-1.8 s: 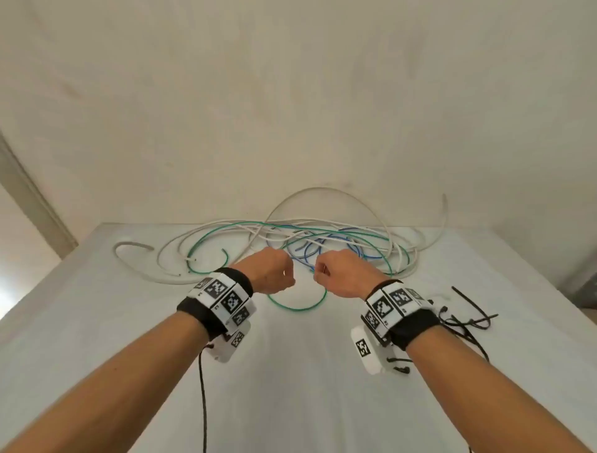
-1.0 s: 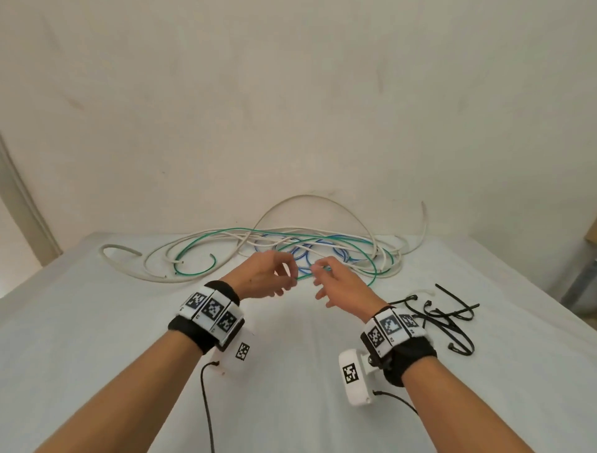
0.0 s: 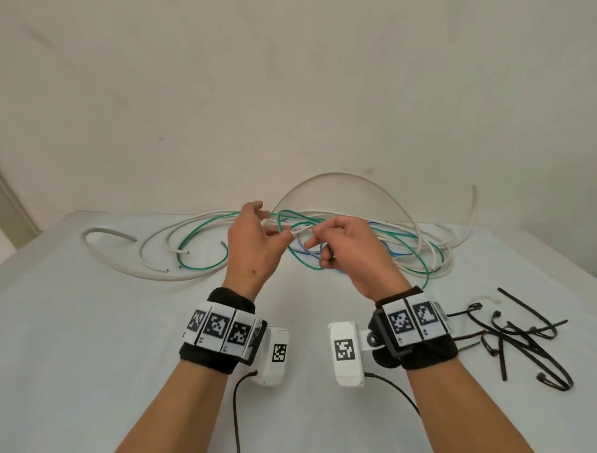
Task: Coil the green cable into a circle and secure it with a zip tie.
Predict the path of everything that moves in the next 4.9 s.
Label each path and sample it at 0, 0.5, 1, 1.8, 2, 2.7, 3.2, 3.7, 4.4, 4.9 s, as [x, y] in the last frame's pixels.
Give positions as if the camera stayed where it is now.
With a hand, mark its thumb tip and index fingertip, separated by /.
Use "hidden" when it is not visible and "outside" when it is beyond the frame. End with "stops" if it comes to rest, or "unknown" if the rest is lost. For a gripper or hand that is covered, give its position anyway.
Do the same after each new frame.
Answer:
green cable: [297, 234] [302, 232] [308, 228] [322, 254] [312, 242] [289, 202] [288, 196] [289, 196] [196, 136] [270, 181]
left hand: [288, 226]/[266, 203] [290, 231]/[299, 207] [297, 210]/[314, 206] [311, 211]/[321, 241] [300, 202]/[298, 224] [257, 172]/[265, 186] [277, 174]/[280, 185] [266, 164]/[296, 165] [156, 90]/[174, 98] [251, 154]/[255, 167]
right hand: [320, 233]/[315, 236] [314, 216]/[307, 221] [321, 200]/[312, 195] [327, 222]/[331, 221] [316, 207]/[324, 206] [324, 223]/[333, 233] [319, 214]/[310, 237] [318, 209]/[314, 223] [323, 211]/[320, 224] [336, 199]/[330, 198]

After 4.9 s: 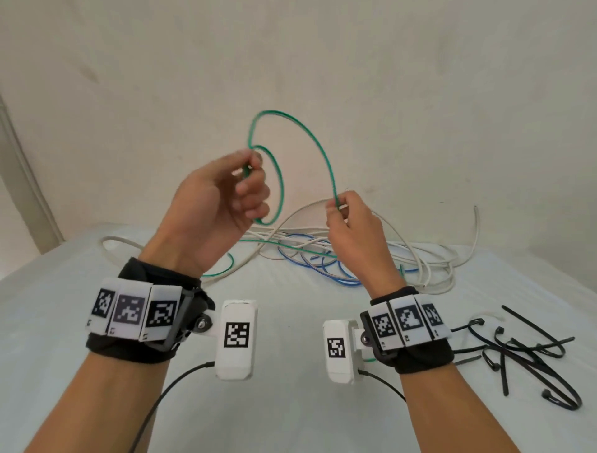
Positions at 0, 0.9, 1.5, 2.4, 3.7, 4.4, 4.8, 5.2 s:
green cable: [268, 182] [301, 226] [313, 221] [308, 228] [322, 224] [328, 226] [337, 222] [305, 201]
left hand: [252, 157]/[253, 167] [297, 197]/[292, 204] [317, 206]/[333, 207] [304, 188]/[300, 209] [315, 190]/[306, 208] [336, 207]/[366, 210] [330, 200]/[344, 208] [288, 169]/[292, 177]
right hand: [331, 206]/[326, 206] [325, 179]/[319, 183] [328, 183]/[319, 185] [331, 178]/[324, 178] [347, 165]/[341, 168] [359, 156]/[354, 157] [367, 159]/[362, 161] [326, 188]/[322, 195]

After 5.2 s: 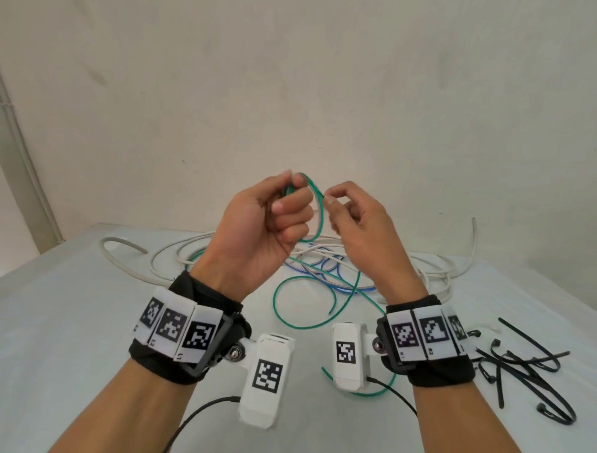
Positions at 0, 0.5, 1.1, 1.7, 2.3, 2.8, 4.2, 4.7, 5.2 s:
green cable: [308, 209] [253, 189] [291, 216] [302, 225] [333, 230] [291, 181] [294, 218] [317, 233] [330, 246]
left hand: [293, 178]/[297, 186] [259, 179]/[263, 181] [302, 225]/[300, 226] [298, 210]/[308, 237] [326, 201]/[318, 213] [270, 152]/[277, 167] [295, 214]/[298, 222] [308, 222]/[333, 237] [333, 213]/[312, 232]
right hand: [328, 197]/[325, 204] [285, 247]/[283, 246] [301, 247]/[300, 257] [318, 208]/[310, 207] [356, 199]/[340, 199] [331, 198]/[314, 199] [292, 230]/[294, 247] [306, 209]/[318, 229] [334, 203]/[344, 231]

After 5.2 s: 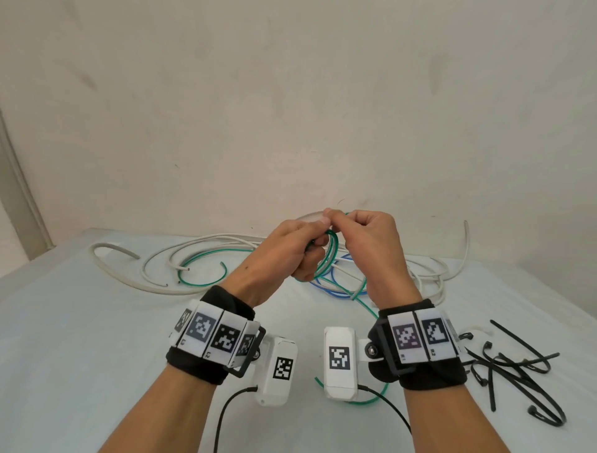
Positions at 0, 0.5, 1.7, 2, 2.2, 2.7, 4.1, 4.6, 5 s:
green cable: [323, 252] [290, 216] [296, 238] [273, 205] [265, 212] [279, 217] [316, 240] [302, 252] [323, 222]
left hand: [326, 219]/[304, 238] [275, 179]/[278, 204] [289, 216]/[278, 220] [260, 184]/[257, 194] [255, 186]/[254, 196] [282, 196]/[285, 216] [309, 209]/[291, 228] [309, 211]/[302, 239] [314, 208]/[309, 223]
right hand: [326, 208]/[337, 236] [317, 233]/[308, 248] [306, 245]/[291, 222] [293, 250]/[281, 240] [293, 244]/[291, 235] [288, 245]/[291, 268] [298, 233]/[298, 185] [310, 228]/[295, 208] [339, 199]/[332, 202]

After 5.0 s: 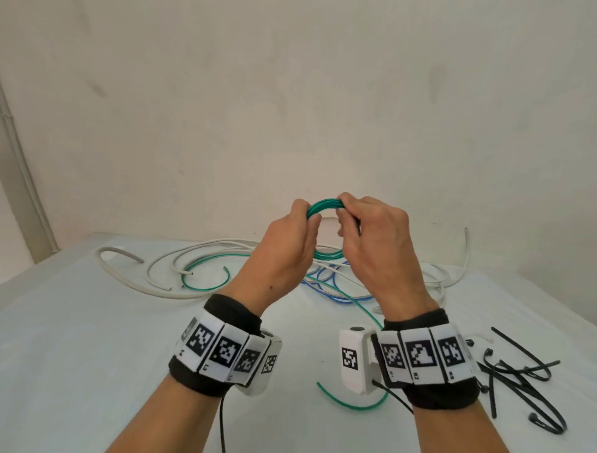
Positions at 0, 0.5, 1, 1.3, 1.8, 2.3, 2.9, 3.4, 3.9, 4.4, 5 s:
green cable: [326, 229] [323, 232] [330, 267] [337, 277] [335, 274] [335, 263] [336, 255] [325, 268] [331, 269] [337, 274] [335, 276]
black zip tie: hidden hidden hidden [420, 367] [410, 258] [355, 235] [344, 227] [324, 230] [331, 220] [339, 224] [337, 220]
left hand: [318, 215]/[312, 229] [311, 214]/[319, 199] [325, 247]/[334, 237] [333, 256]/[343, 246] [330, 253]/[337, 245] [327, 240]/[333, 234] [327, 233]/[334, 231] [319, 223]/[338, 235] [325, 220]/[339, 203] [334, 231]/[349, 224] [330, 228]/[335, 206]
right hand: [342, 206]/[335, 209] [344, 220]/[333, 227] [400, 316]/[415, 319] [418, 371]/[428, 353] [415, 237]/[411, 246] [344, 252]/[352, 252] [337, 237]/[345, 240] [323, 245]/[328, 246] [330, 236]/[332, 239] [343, 229]/[334, 230] [344, 220]/[338, 229]

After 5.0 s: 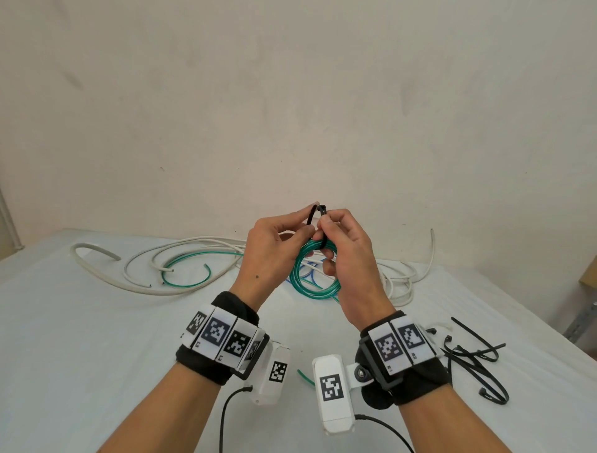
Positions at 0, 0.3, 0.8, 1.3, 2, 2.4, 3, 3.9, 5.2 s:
green cable: [315, 270] [317, 273] [316, 275] [318, 283] [313, 284] [306, 287] [311, 295] [324, 282] [319, 293]
black zip tie: [318, 219] [321, 224] [321, 230] [319, 233] [310, 240] [300, 232] [302, 242] [343, 227] [319, 238]
left hand: [312, 226]/[316, 206] [311, 233]/[320, 217] [310, 234]/[319, 218] [313, 232]/[325, 228] [305, 216]/[309, 224] [295, 206]/[300, 214] [300, 210]/[304, 214] [295, 263]/[288, 281] [307, 264]/[327, 263]
right hand: [325, 219]/[319, 227] [326, 222]/[322, 231] [323, 228]/[321, 238] [321, 233]/[319, 247] [313, 238]/[313, 253] [300, 241]/[314, 245] [310, 249]/[322, 271] [337, 236]/[327, 245] [323, 247]/[315, 243]

